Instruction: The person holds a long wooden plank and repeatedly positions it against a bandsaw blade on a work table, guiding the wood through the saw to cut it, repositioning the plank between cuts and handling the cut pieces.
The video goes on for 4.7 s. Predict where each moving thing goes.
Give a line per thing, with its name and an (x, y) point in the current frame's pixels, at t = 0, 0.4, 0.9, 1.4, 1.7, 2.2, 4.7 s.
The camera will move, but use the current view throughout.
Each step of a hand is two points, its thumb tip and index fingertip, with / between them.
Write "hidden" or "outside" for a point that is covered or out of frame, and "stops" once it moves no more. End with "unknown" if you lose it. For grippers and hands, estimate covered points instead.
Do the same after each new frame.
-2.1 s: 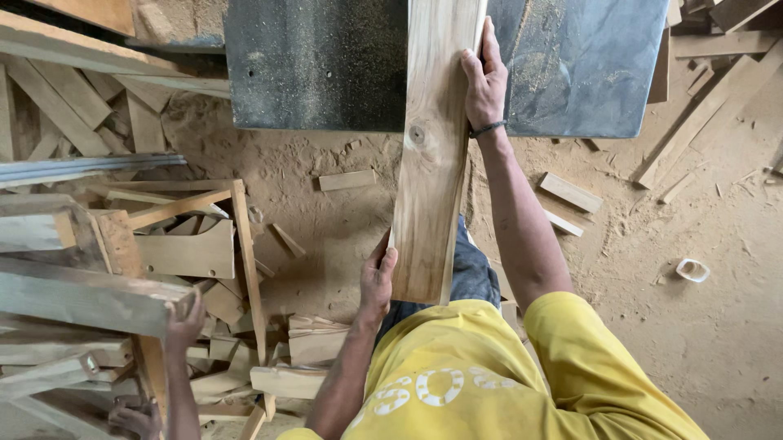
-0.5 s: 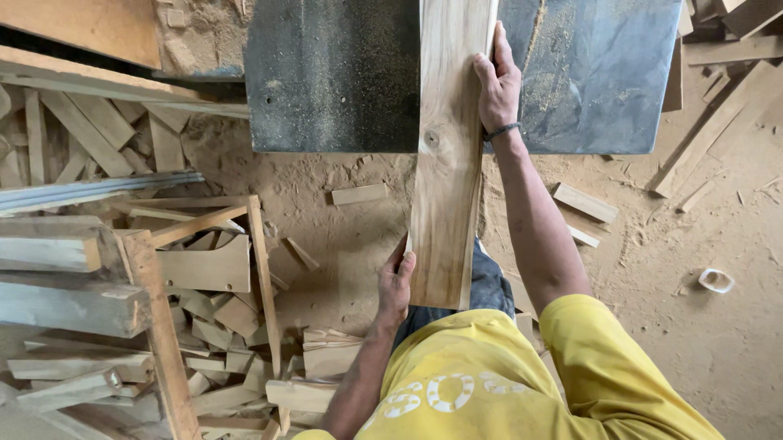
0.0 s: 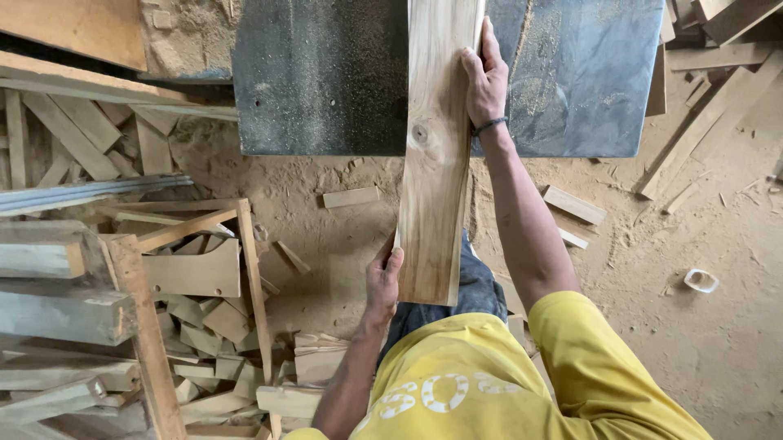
long wooden plank: (439, 128) (439, 123) (438, 119) (438, 113) (438, 108) (439, 103) (439, 95)
left hand: (400, 250)/(400, 232) (399, 247)/(400, 229) (398, 240)/(401, 225) (399, 234)/(406, 230) (398, 231)/(402, 221) (399, 226)/(405, 223) (400, 195)/(400, 180)
right hand: (466, 43)/(490, 6) (465, 36)/outside (464, 27)/outside (465, 17)/outside (465, 11)/outside (468, 4)/outside outside

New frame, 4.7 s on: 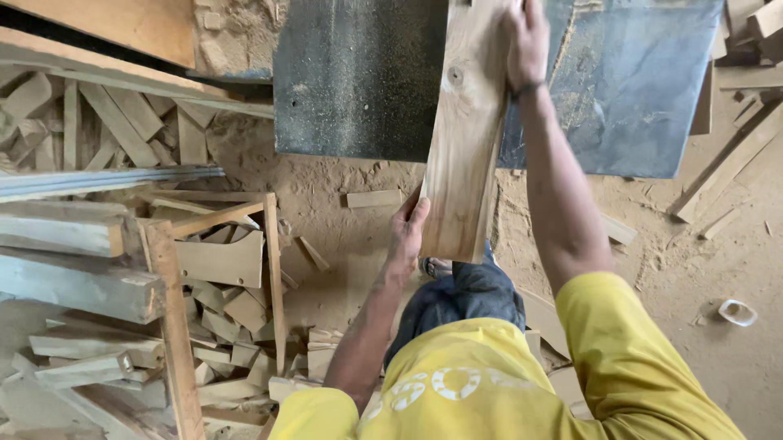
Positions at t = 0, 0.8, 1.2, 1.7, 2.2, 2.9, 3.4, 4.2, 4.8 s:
left hand: (425, 201)/(425, 186) (427, 194)/(425, 178) (427, 195)/(425, 179) (425, 188)/(423, 173) (426, 179)/(428, 170) (429, 176)/(426, 154) (422, 167)/(424, 147) (426, 158)/(426, 136) (428, 149)/(427, 127)
right hand: outside (485, 147)/(506, 116) (485, 150)/(509, 117) (477, 195)/(499, 159) (478, 186)/(500, 153) (481, 181)/(501, 148) (484, 173)/(504, 140) (487, 162)/(508, 128) (490, 153)/(509, 119)

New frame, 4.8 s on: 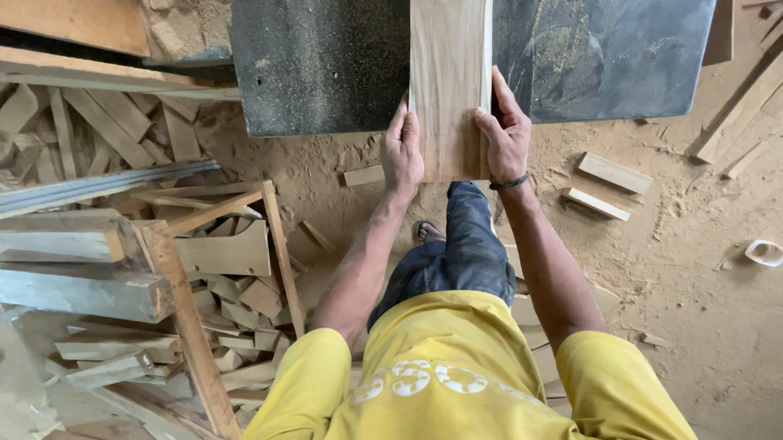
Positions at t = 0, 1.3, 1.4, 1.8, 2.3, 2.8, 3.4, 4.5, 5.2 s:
long wooden plank: (450, 68) (452, 40) (452, 42) (451, 47) (453, 43) (452, 39) (453, 37) (450, 24) (451, 32)
left hand: (411, 114)/(408, 90) (415, 104)/(412, 81) (413, 103)/(410, 82) (413, 93)/(410, 72) (413, 89)/(409, 69) (414, 80)/(410, 61) (415, 66)/(410, 47) (405, 76)/(407, 47) (406, 58)/(406, 30)
right hand: (478, 111)/(496, 69) (482, 103)/(499, 60) (482, 100)/(499, 58) (482, 89)/(499, 48) (484, 82)/(499, 39) (484, 72)/(500, 32) (485, 58)/(502, 13) (478, 45)/(499, 1) (480, 25)/outside

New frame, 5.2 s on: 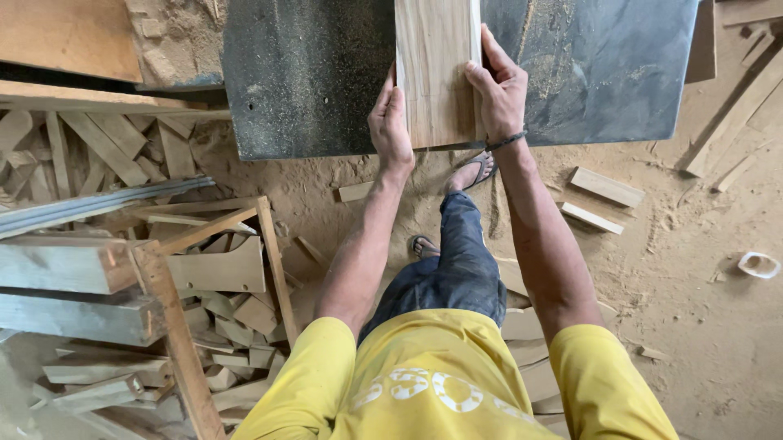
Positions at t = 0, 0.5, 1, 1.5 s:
left hand: (394, 84)/(395, 57) (395, 73)/(396, 45) (393, 61)/(393, 33) (392, 48)/(394, 19)
right hand: (466, 53)/(483, 6) (465, 43)/outside (468, 31)/outside (467, 16)/outside

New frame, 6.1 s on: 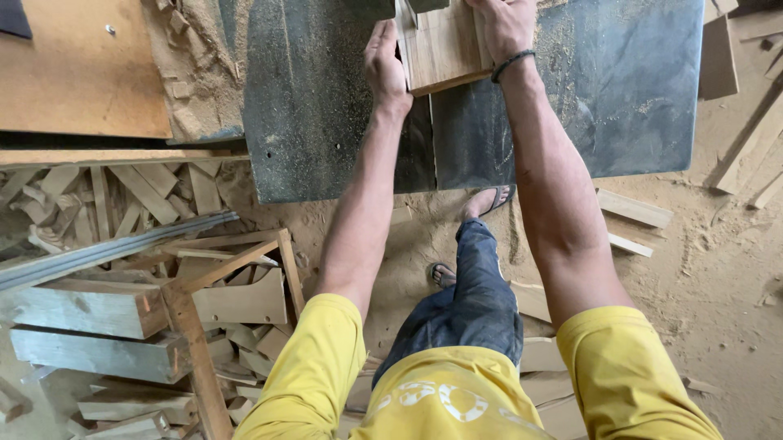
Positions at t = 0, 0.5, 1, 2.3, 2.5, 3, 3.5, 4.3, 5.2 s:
long wooden plank: (445, 42) (443, 28) (450, 7) outside outside outside outside outside (475, 199)
narrow wooden offcut strip: hidden hidden hidden hidden hidden outside (308, 18) (310, 89) (310, 89)
left hand: outside outside/(410, 22) outside outside outside outside (306, 84)/(276, 49) (397, 264)/(393, 250) (423, 268)/(442, 247)

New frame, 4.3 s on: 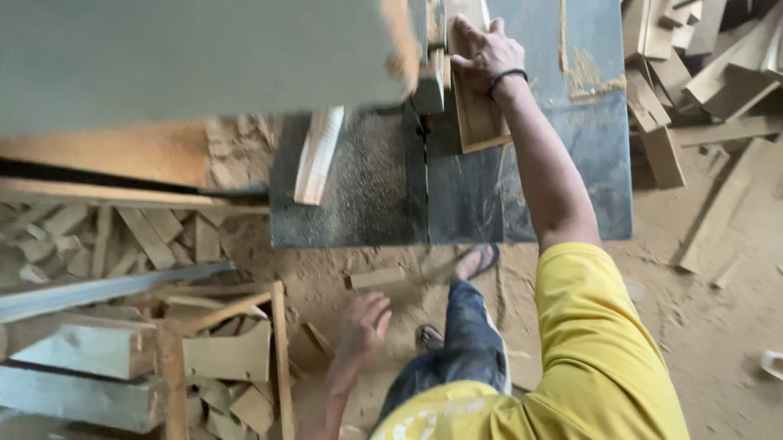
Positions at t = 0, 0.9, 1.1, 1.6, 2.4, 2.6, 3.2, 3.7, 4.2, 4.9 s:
long wooden plank: (475, 64) (462, 256) (458, 271) (441, 285) (412, 266) (408, 265) (406, 262) (405, 259) (400, 254) (407, 255)
left hand: (390, 314)/(387, 300) (415, 316)/(432, 299) (423, 334)/(427, 305) (404, 376)/(408, 346) (381, 370)/(388, 363) (375, 373)/(381, 356) (375, 363)/(384, 368) (371, 359)/(373, 367) (361, 358)/(366, 364) (373, 359)/(376, 368)
right hand: (444, 59)/(453, 4) (483, 256)/(505, 230) (491, 252)/(496, 229) (456, 259)/(473, 231) (417, 211)/(435, 179) (418, 207)/(434, 175) (418, 199)/(436, 170) (420, 200)/(437, 172) (415, 229)/(430, 202) (415, 241)/(436, 213)

